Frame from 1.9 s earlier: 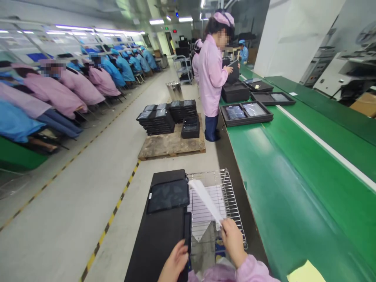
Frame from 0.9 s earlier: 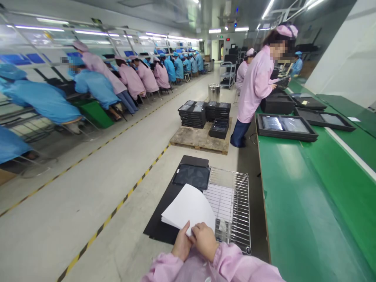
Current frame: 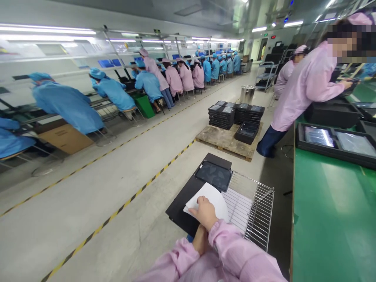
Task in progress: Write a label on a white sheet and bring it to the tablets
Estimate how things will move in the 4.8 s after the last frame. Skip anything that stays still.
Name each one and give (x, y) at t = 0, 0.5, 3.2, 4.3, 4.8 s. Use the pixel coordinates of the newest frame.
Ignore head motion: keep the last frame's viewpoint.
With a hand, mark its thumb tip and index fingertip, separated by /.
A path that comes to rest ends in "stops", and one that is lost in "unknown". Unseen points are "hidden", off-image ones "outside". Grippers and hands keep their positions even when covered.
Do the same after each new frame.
white paper sheet: (210, 201) (216, 213) hidden hidden hidden
white paper sheets: (206, 204) (198, 207) hidden (269, 256) (269, 256)
right hand: (191, 208)/(197, 203) (205, 198)/(205, 201) unknown

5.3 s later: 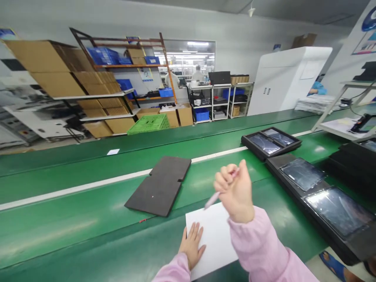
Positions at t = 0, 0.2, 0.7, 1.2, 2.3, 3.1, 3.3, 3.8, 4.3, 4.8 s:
pink pen: (220, 190) (242, 201) (244, 238) (244, 227) (225, 231) (217, 227) (216, 227) (219, 225) (223, 225) (224, 229)
left hand: (205, 247)/(204, 229) (204, 246)/(204, 229) (204, 247)/(204, 230) (204, 247)/(204, 229) (197, 246)/(197, 228) (198, 245)/(197, 227) unknown
right hand: (230, 158)/(222, 175) (252, 178)/(253, 183) (249, 208)/(246, 224) (243, 222)/(246, 227) (215, 224)/(214, 224) (208, 222)/(208, 225) (207, 222)/(207, 226) (209, 220)/(209, 224) (213, 221)/(213, 226) (215, 224)/(216, 229)

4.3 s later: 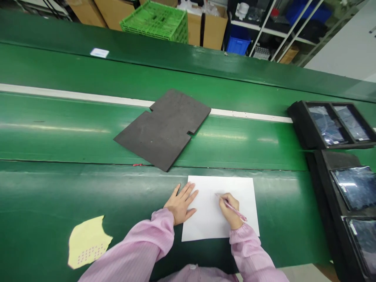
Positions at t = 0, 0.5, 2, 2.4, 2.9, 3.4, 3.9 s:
pink pen: (233, 208) (233, 212) (244, 206) (244, 210) (256, 212) (254, 213) (252, 212)
right hand: (221, 198)/(220, 202) (222, 201)/(222, 206) (234, 196)/(233, 199) (234, 200)/(233, 205) (245, 199)/(243, 203) stops

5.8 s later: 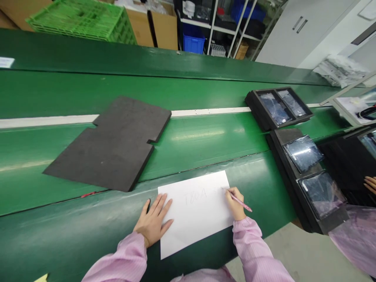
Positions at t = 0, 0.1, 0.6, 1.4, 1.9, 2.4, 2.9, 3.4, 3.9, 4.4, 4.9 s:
white paper sheet: (194, 211) (194, 211) (195, 211) (199, 208) (203, 194) stops
pink pen: (238, 201) (237, 197) (241, 201) (223, 230) (216, 219) (209, 209) (209, 210) (212, 208) (212, 211) (214, 211) (221, 211)
right hand: (227, 191)/(227, 195) (228, 190)/(227, 192) (231, 192)/(230, 195) (218, 217)/(215, 208) (211, 209)/(211, 198) (198, 203)/(198, 204) (199, 205)/(199, 209) (202, 203)/(203, 207) (203, 204)/(204, 209) (205, 203)/(206, 208) (210, 202)/(210, 207)

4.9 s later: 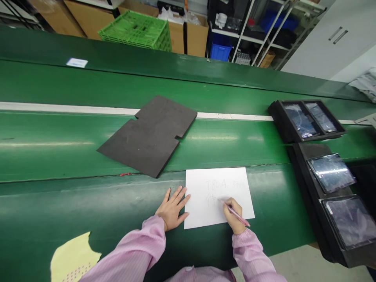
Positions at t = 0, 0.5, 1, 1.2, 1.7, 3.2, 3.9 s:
pink pen: (236, 214) (237, 212) (238, 213) (239, 214) (240, 215) (250, 207) (252, 208)
right hand: (225, 203)/(225, 208) (228, 201)/(227, 205) (229, 202)/(229, 208) (229, 203)/(229, 209) (230, 205)/(231, 211) (242, 198)/(242, 203) (244, 201)/(245, 206)

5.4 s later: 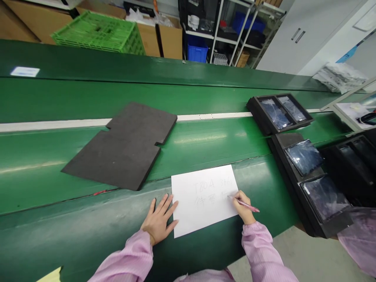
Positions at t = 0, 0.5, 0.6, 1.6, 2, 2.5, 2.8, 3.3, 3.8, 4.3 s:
pink pen: (244, 204) (246, 208) (241, 211) (220, 220) (222, 222) (227, 217) (226, 215) (232, 214) (232, 214) (239, 214)
right hand: (234, 198)/(236, 204) (235, 201)/(236, 206) (231, 203)/(231, 207) (209, 212)/(209, 219) (212, 212)/(213, 218) (217, 208)/(217, 214) (216, 207)/(216, 212) (222, 205)/(221, 210) (222, 208)/(224, 214) (227, 204)/(227, 209)

